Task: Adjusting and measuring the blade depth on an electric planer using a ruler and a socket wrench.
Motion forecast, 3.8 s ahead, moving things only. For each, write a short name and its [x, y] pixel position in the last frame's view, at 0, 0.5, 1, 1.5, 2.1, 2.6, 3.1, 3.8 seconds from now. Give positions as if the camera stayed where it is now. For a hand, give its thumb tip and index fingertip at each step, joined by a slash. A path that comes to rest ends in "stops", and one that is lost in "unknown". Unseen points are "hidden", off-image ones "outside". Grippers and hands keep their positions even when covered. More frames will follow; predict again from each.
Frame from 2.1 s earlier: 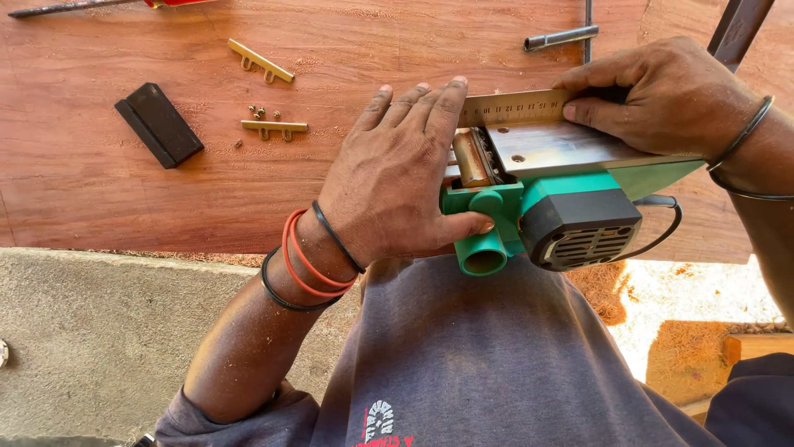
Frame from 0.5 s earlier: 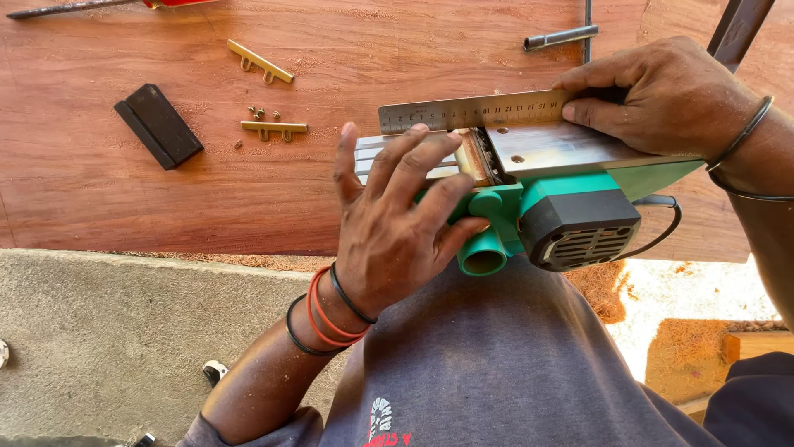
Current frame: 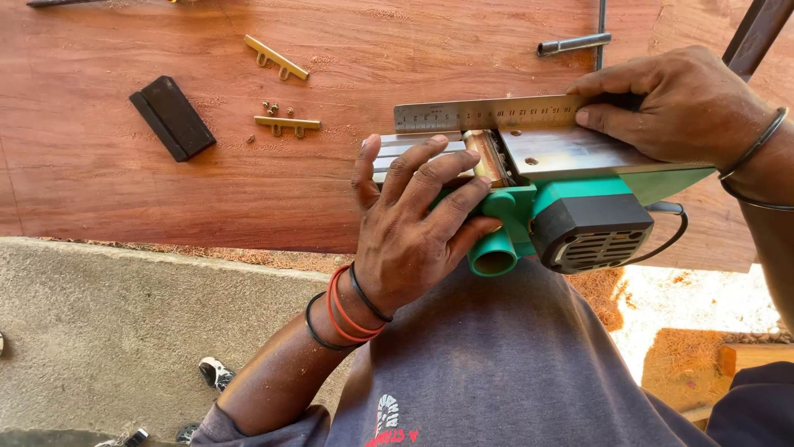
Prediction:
steel ruler: [540, 113] [555, 135] [555, 148] stops
left hand: [495, 224]/[483, 190] [494, 221]/[483, 182] [490, 220]/[485, 173] stops
right hand: [587, 117]/[588, 93] [615, 142]/[610, 118] [616, 153]/[606, 129] [614, 155]/[604, 130] stops

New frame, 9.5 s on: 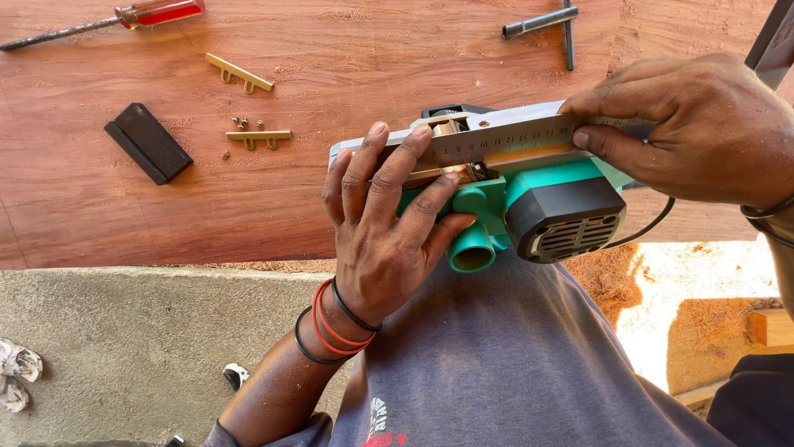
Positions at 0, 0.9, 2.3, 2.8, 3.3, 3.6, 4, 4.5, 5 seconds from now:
steel ruler: [527, 134] [529, 142] [530, 135] [516, 94] stops
right hand: [584, 144]/[576, 112] [587, 147]/[577, 120] [582, 138]/[577, 110] [571, 98]/[569, 69] [567, 101]/[562, 77] [565, 103]/[561, 78] [564, 103]/[563, 77] [566, 102]/[566, 75] [565, 97]/[565, 71]

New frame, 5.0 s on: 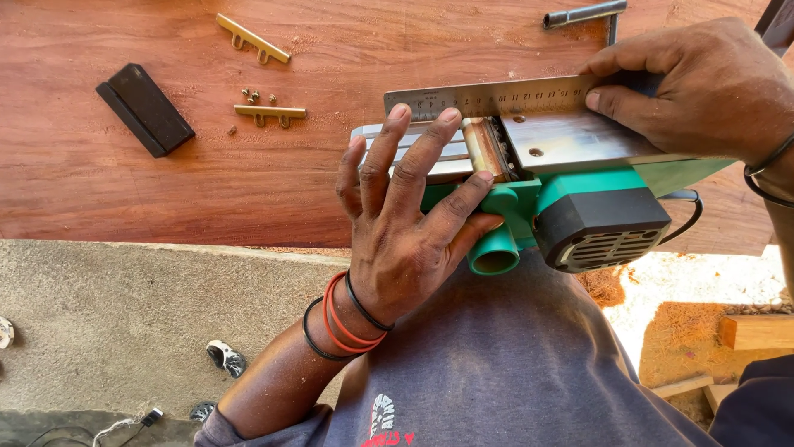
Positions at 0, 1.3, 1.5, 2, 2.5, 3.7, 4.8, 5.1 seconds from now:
left hand: [495, 220]/[487, 177] [489, 220]/[489, 176] [495, 221]/[486, 182] [494, 223]/[487, 182] [493, 223]/[483, 183] [502, 226]/[469, 54] [503, 226]/[466, 68] [505, 224]/[472, 108]
right hand: [598, 98]/[601, 71] [596, 96]/[590, 77] [593, 96]/[587, 82] [592, 97]/[588, 77] stops

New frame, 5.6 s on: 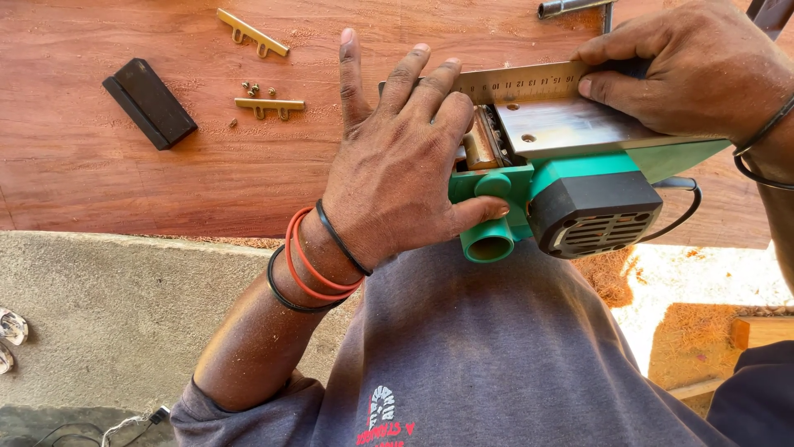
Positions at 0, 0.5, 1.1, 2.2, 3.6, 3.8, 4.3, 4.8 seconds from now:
steel ruler: [537, 82] [537, 83] [541, 93] [535, 112] stops
left hand: [500, 211]/[460, 109] [497, 210]/[458, 114] [487, 209]/[451, 131] [492, 201]/[449, 151] stops
right hand: [594, 87]/[593, 64] [590, 88]/[593, 64] [603, 100]/[598, 77] [599, 119]/[589, 91] [594, 114]/[584, 88] stops

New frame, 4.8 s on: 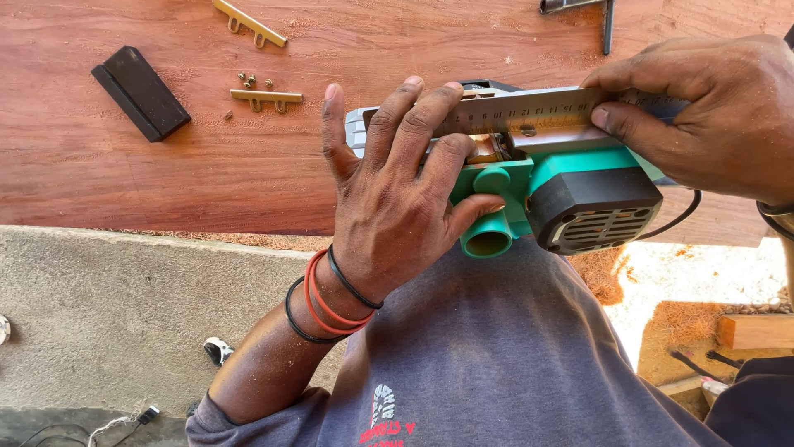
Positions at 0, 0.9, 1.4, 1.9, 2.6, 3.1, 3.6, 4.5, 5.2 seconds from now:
steel ruler: [541, 109] [544, 110] [543, 108] [541, 109] [538, 111] [537, 110] outside outside outside
T-handle socket wrench: [588, 1] [588, 1] [588, 1] [588, 1] [588, 1] [588, 1] [588, 1] [588, 1] [606, 15]
green electric planer: [547, 158] [546, 159] [548, 157] [545, 155] [549, 157] [551, 156] [563, 166] [590, 150] [562, 173]
left hand: [499, 200]/[463, 148] [497, 204]/[460, 149] [490, 203]/[476, 155] [493, 202]/[479, 154] [499, 198]/[481, 151] [501, 198]/[480, 152] [509, 206]/[474, 168] [514, 205]/[537, 154] [473, 70]/[437, 97]
right hand: [604, 113]/[592, 86] [602, 112]/[594, 91] [603, 113]/[595, 89] [601, 113]/[592, 92] [600, 121]/[593, 86] [599, 119]/[597, 86] outside [647, 25]/[609, 3] [628, 30]/[626, 4]

